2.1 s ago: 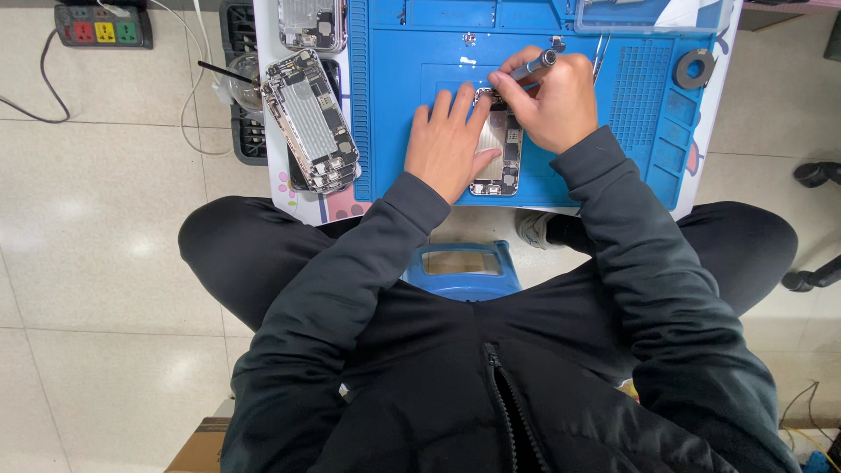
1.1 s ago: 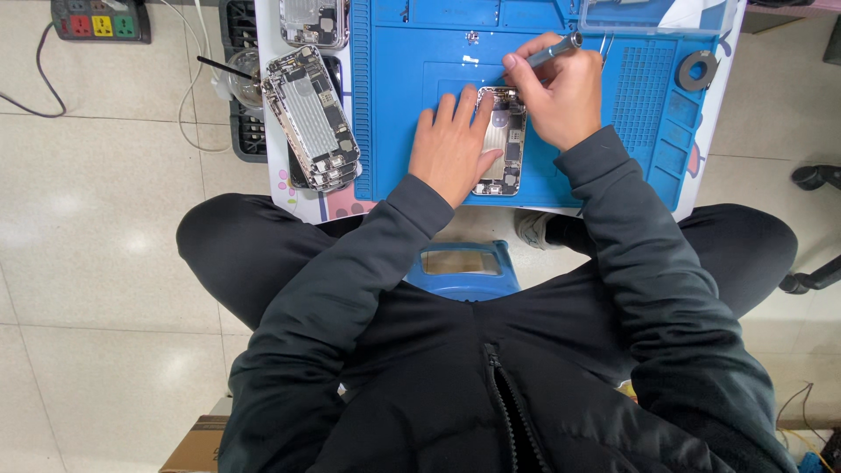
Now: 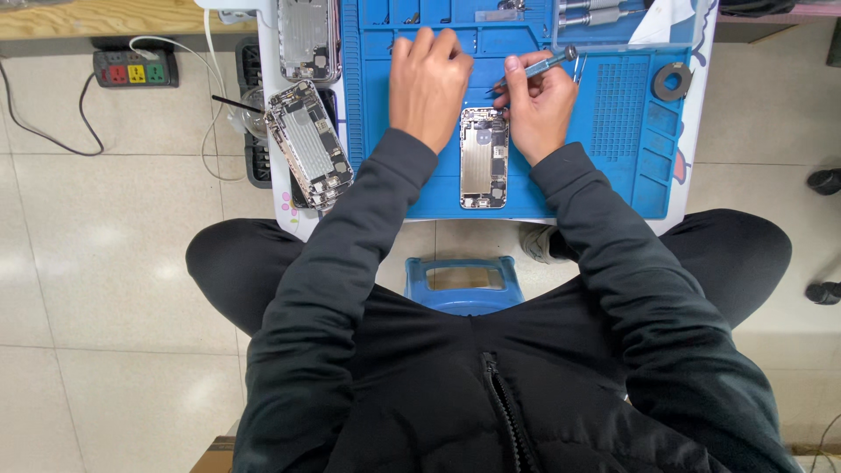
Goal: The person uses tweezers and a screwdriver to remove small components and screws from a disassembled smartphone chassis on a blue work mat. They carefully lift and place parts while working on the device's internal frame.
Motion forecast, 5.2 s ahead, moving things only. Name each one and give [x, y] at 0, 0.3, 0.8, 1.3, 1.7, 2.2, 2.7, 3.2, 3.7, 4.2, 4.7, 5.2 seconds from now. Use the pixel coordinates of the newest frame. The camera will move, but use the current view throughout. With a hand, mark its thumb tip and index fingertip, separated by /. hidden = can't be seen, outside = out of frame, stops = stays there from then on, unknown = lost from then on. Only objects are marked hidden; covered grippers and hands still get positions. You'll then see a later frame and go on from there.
silver-blue precision screwdriver: [537, 68] [542, 68] [540, 69] [537, 68] [537, 69] [538, 69] [539, 69] [544, 58] [557, 92] [556, 117] [550, 122] [550, 122]
left hand: [459, 55]/[457, 75] [463, 48]/[464, 73] [461, 49]/[461, 75] [463, 49]/[463, 80] [463, 52]/[464, 80] [473, 52]/[470, 83] [445, 30]/[457, 45] [435, 106]/[443, 108] [477, 131]/[488, 129] [465, 127]/[480, 123] stops
right hand: [509, 61]/[507, 73] [512, 60]/[509, 74] [513, 60]/[510, 75] [511, 60]/[508, 73] [509, 61]/[509, 74] [510, 61]/[508, 77] [512, 61]/[507, 73] [530, 68]/[527, 112] [528, 85]/[527, 95] [523, 115]/[527, 114] [516, 121]/[522, 119] [517, 120]/[523, 119]

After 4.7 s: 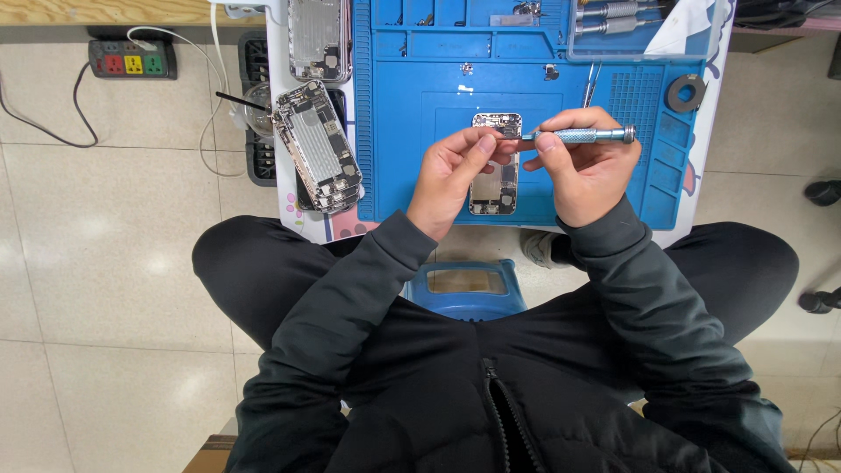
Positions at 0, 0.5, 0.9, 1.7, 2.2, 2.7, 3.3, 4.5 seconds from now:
silver-blue precision screwdriver: [577, 135] [577, 135] [585, 129] [525, 104] [522, 103] [506, 105] [495, 103] hidden
left hand: [492, 140]/[505, 135] [492, 141]/[506, 137] [484, 133]/[498, 128] [481, 163]/[471, 124] [482, 163]/[471, 124] [483, 163]/[469, 125] [484, 161]/[471, 122] [483, 166]/[478, 130]
right hand: [542, 134]/[547, 131] [543, 132]/[548, 131] [548, 124]/[549, 123] [498, 102]/[504, 105] [497, 104]/[501, 106] [486, 106]/[493, 108] [496, 98]/[493, 90] [484, 99]/[481, 83]

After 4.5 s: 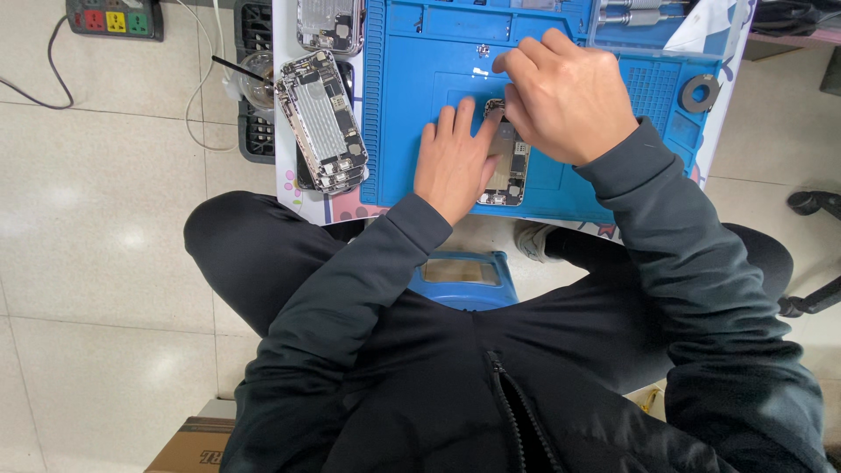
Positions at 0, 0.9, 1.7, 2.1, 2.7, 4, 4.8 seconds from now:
left hand: [495, 153]/[494, 114] [498, 153]/[494, 113] [499, 154]/[491, 108] [499, 153]/[493, 111] [500, 154]/[484, 107] [499, 154]/[484, 106] [514, 150]/[494, 104]
right hand: [506, 81]/[504, 63] [506, 85]/[512, 79] [509, 80]/[510, 68] [506, 82]/[503, 62] [500, 87]/[502, 72] [496, 82]/[505, 74] [669, 108]/[677, 79]

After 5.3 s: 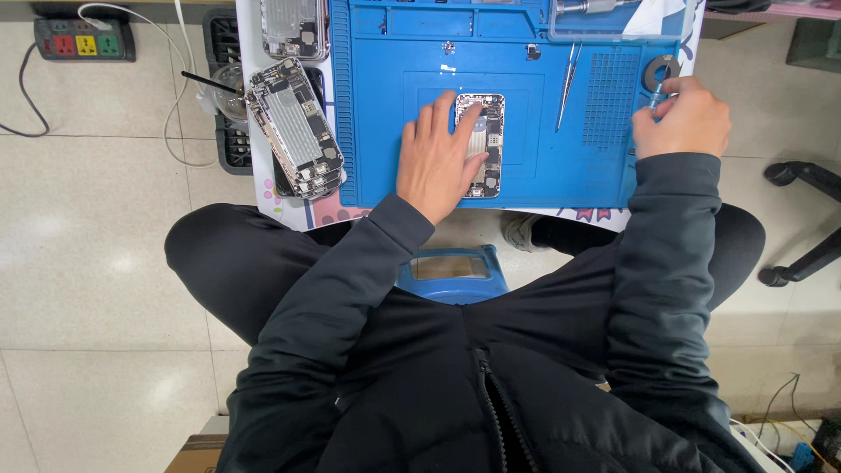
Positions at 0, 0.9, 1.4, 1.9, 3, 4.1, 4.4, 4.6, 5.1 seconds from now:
silver-blue precision screwdriver: [656, 100] [641, 127] hidden hidden [621, 124] stops
curved metal tweezers: [566, 88] [566, 88] [566, 88] [562, 82] [551, 80] [499, 47] stops
left hand: [484, 152]/[477, 107] [496, 165]/[484, 122] stops
right hand: [653, 110]/[664, 89] [646, 122]/[663, 93] [576, 74]/[590, 64] [559, 98]/[550, 96] [529, 90]/[529, 89] [481, 48]/[475, 58] stops

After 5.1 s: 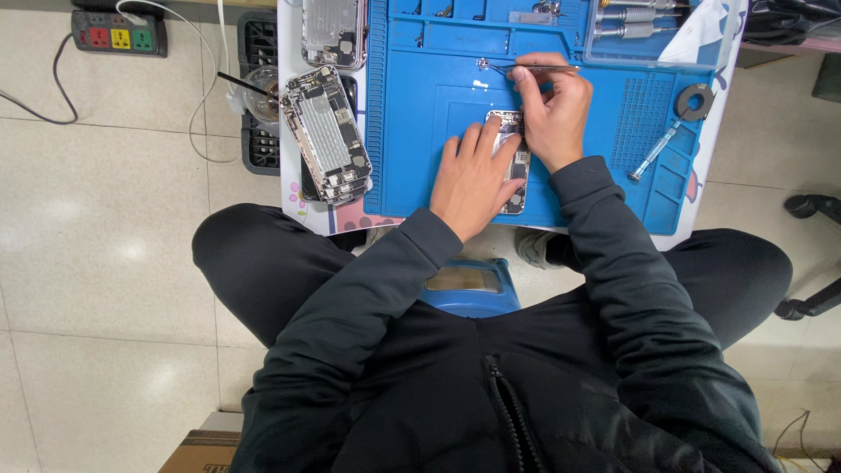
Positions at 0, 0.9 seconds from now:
curved metal tweezers: [539, 68] [557, 75]
left hand: [522, 180]/[514, 136] [518, 152]/[508, 124]
right hand: [520, 66]/[511, 76] [536, 74]/[530, 71]

